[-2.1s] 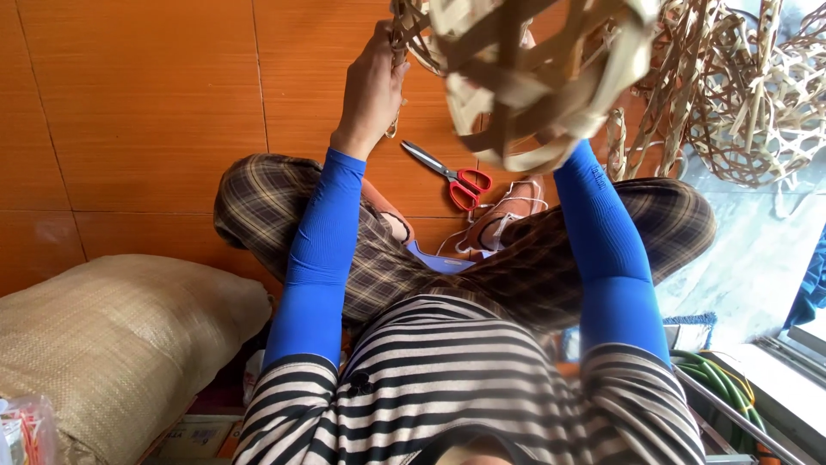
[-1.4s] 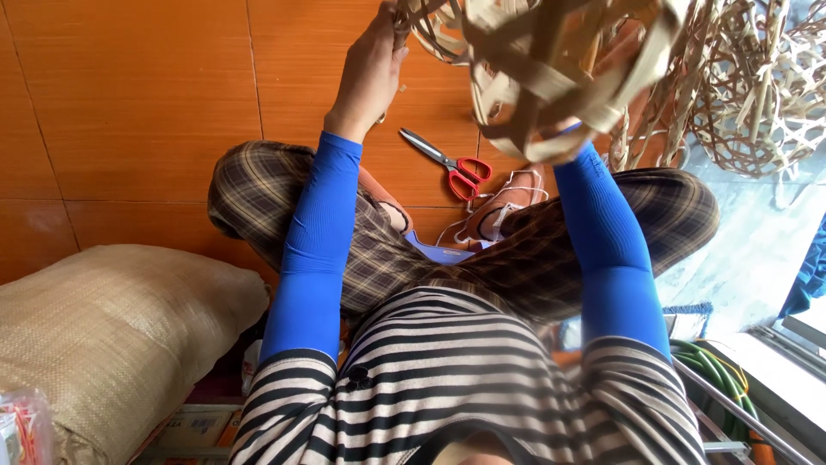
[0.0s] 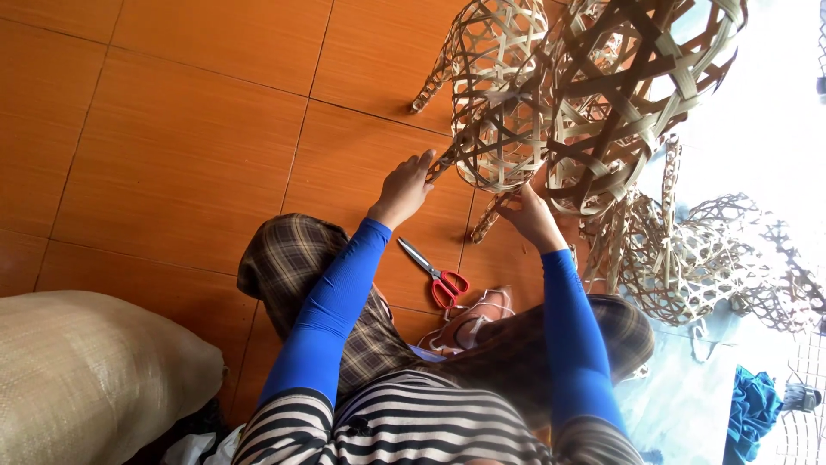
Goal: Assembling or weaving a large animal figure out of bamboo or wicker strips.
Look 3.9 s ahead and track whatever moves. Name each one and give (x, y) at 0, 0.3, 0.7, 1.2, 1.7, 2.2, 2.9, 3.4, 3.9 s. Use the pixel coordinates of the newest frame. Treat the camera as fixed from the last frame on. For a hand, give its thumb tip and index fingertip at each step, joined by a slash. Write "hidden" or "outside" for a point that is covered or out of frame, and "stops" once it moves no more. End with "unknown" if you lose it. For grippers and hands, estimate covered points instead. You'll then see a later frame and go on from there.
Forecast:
woven bamboo horse figure: (523, 103) (527, 103) (522, 108) (411, 111) (422, 105) stops
white plastic string: (471, 314) (471, 314) (471, 314) (471, 314) (471, 314) (468, 315) (447, 262) (471, 193) (488, 162)
left hand: (431, 184)/(431, 149) (432, 187)/(429, 153) (444, 177)/(446, 152) (459, 180)/(452, 169) (443, 186)/(437, 186) (447, 198)/(440, 193) (463, 221)/(460, 212) (435, 173)/(432, 177) (361, 123)/(363, 125)
right hand: (497, 206)/(506, 189) (499, 212)/(511, 192) (493, 209)/(513, 199) (440, 198)/(454, 169) (443, 285)/(451, 289) (434, 319)/(439, 316) (433, 236)/(432, 245) (494, 226)/(486, 226) (603, 211)/(600, 205)

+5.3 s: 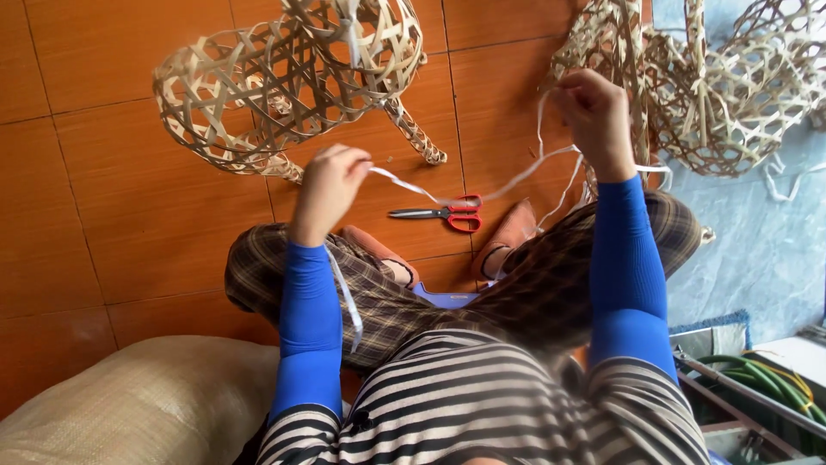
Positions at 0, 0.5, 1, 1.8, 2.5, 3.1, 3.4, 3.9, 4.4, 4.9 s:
white plastic string: (478, 201) (469, 241) (454, 178) (427, 104) (433, 210) (422, 164) (424, 141) (501, 132) (510, 198) (467, 253)
left hand: (364, 163)/(365, 161) (473, 193)/(462, 184) (433, 154)/(439, 156) (310, 130)/(327, 136) (395, 147)/(400, 149) (419, 164)/(422, 164) (374, 132)/(381, 141) (291, 105)/(295, 105) (376, 115)/(375, 116) (427, 166)/(421, 167)
right hand: (557, 92)/(559, 92) (450, 147)/(450, 142) (469, 135)/(473, 134) (542, 90)/(540, 88) (501, 118)/(498, 113) (431, 162)/(429, 163) (474, 138)/(470, 127) (726, 121)/(724, 127) (676, 173)/(675, 160) (424, 186)/(430, 202)

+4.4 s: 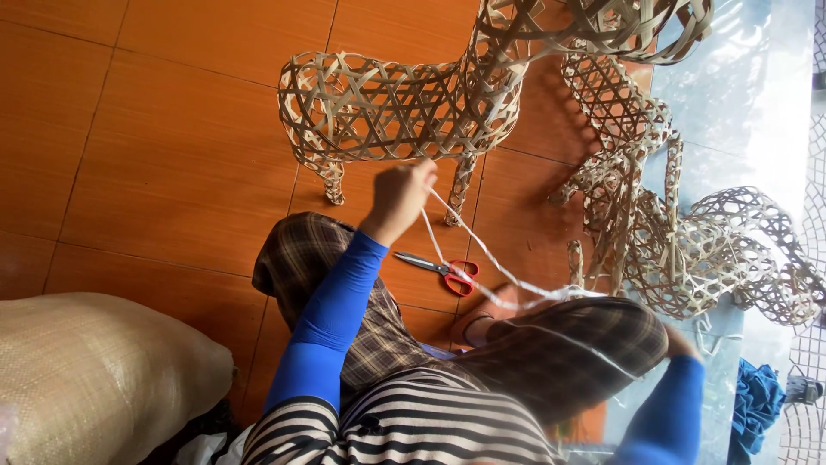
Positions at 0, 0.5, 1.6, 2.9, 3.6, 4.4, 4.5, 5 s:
woven bamboo horse figure: (419, 110) (419, 110) (419, 110) (419, 110) (421, 119) (437, 130) stops
white plastic string: (510, 278) (471, 311) (482, 306) (564, 267) (558, 257) (540, 240) (540, 240) (615, 305)
left hand: (431, 168)/(430, 169) (455, 225)/(450, 223) (469, 235)/(473, 207) (448, 154)/(450, 141) (463, 159)/(468, 152) (480, 176)/(489, 165) (478, 174)/(487, 163) (480, 172)/(477, 169)
right hand: (644, 303)/(645, 292) (451, 240)/(450, 256) (483, 230)/(480, 231) (497, 182)/(501, 187) (502, 179)/(505, 181) (501, 176)/(492, 175) (500, 175)/(490, 172) (501, 178)/(495, 179)

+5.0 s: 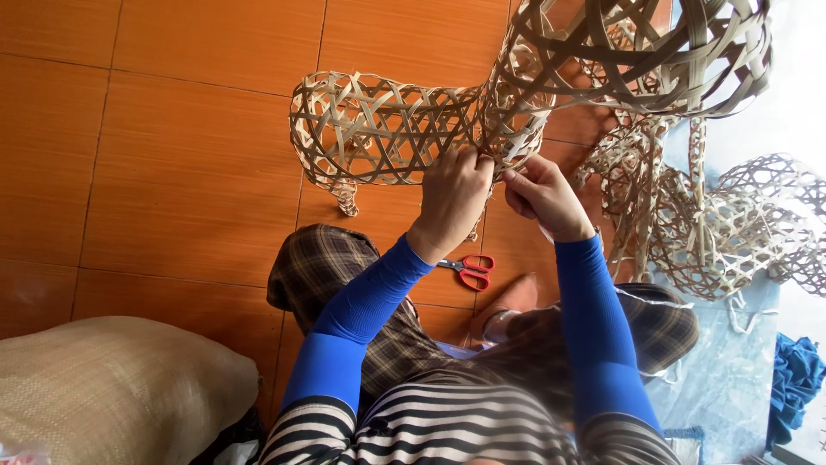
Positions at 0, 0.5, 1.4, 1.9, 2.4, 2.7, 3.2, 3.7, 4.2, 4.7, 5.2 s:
woven bamboo horse figure: (441, 129) (440, 134) (438, 145) (441, 145) (441, 147) (441, 151) (448, 152) (450, 154) (450, 162) (441, 155) (442, 157)
white plastic string: (632, 296) (636, 294) (515, 194) (512, 236) (605, 279) (623, 298) (527, 285) (510, 281) (547, 291) (510, 283) (525, 213)
left hand: (483, 167)/(481, 164) (490, 202)/(483, 200) (501, 210)/(502, 200) (497, 210)/(500, 200) (504, 206)/(502, 205) (504, 210)/(506, 201) (489, 212)/(483, 209) (510, 225)/(515, 213) (506, 217)/(516, 206) (506, 221)/(503, 213) (501, 222)/(508, 212)
right hand: (505, 172)/(500, 173) (513, 172)/(505, 156) (517, 209)/(537, 176) (517, 206)/(512, 191) (510, 206)/(511, 190) (512, 205)/(509, 191) (532, 194)/(537, 201) (545, 205)/(542, 210) (524, 226)/(528, 210) (505, 224)/(507, 223) (542, 235)/(531, 225)

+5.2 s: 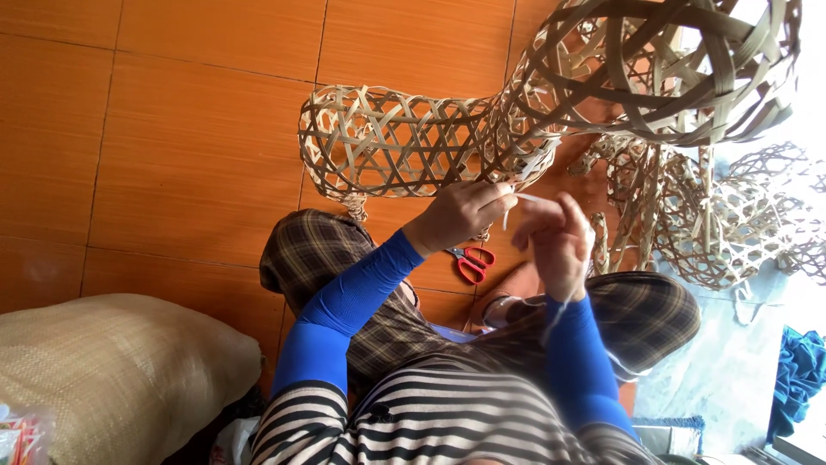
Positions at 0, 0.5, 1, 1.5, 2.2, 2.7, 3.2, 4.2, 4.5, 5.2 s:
woven bamboo horse figure: (445, 142) (446, 145) (446, 147) (458, 150) (452, 148) (447, 145) (437, 107) (435, 114) (438, 113) (431, 105)
white plastic string: (529, 200) (565, 256) (550, 303) (578, 306) (578, 280) (512, 303) (502, 286) (503, 295) (520, 293) (503, 277)
red-handled scissors: (461, 256) (461, 256) (461, 256) (461, 256) (461, 256) (461, 256) (461, 262) (554, 244) (515, 217) (504, 206)
left hand: (505, 210)/(512, 199) (515, 200)/(517, 186) (507, 204)/(508, 189) (506, 204)/(507, 191) (513, 204)/(501, 198) (514, 205)/(513, 198) (479, 167)/(471, 173) (470, 169)/(465, 164) stops
right hand: (545, 222)/(534, 211) (515, 199)/(516, 197) (516, 201)/(517, 193) (522, 204)/(524, 196) (530, 207)/(535, 209) (480, 243)/(486, 246) (466, 252)/(475, 238) (552, 272)/(547, 257) (541, 240)/(513, 234) (525, 224)/(493, 214)

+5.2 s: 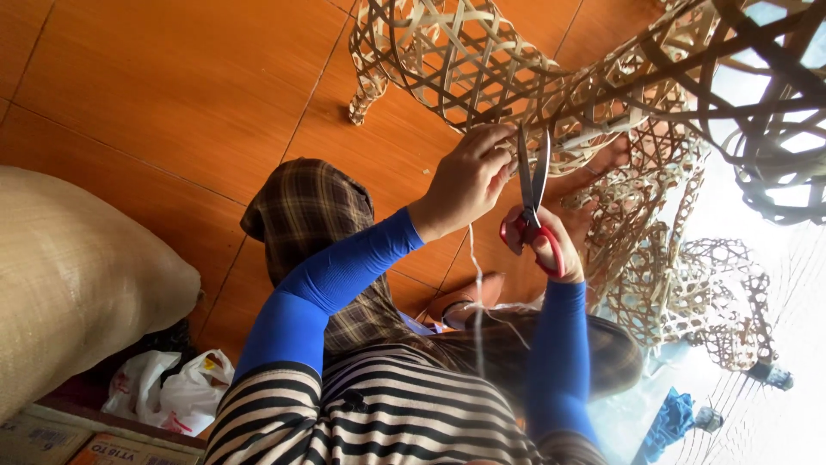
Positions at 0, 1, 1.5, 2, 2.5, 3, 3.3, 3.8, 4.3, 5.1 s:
woven bamboo horse figure: (516, 84) (512, 104) (512, 104) (508, 79) outside hidden hidden hidden hidden hidden
white plastic string: (478, 278) (453, 251) (458, 337) stops
red-handled scissors: (530, 217) (450, 264) (414, 249) stops
woven bamboo horse figure: (658, 168) (658, 168) (658, 168) (658, 168) (658, 168) (658, 168) (658, 168) (731, 192) (811, 201) outside
left hand: (513, 165)/(507, 159) (461, 164)/(441, 163) (462, 147)/(448, 148) (475, 144)/(481, 150) (425, 59)/(476, 69) (414, 95)/(424, 85) (446, 112)/(454, 103) (485, 168)/(490, 167) (482, 186)/(480, 175) outside
right hand: (544, 243)/(507, 219) (442, 275)/(443, 269) (683, 265)/(674, 232) outside (508, 218)/(546, 182) outside (463, 64)/(469, 21) (657, 219)/(678, 212) (617, 172)/(627, 170) (538, 233)/(559, 185)

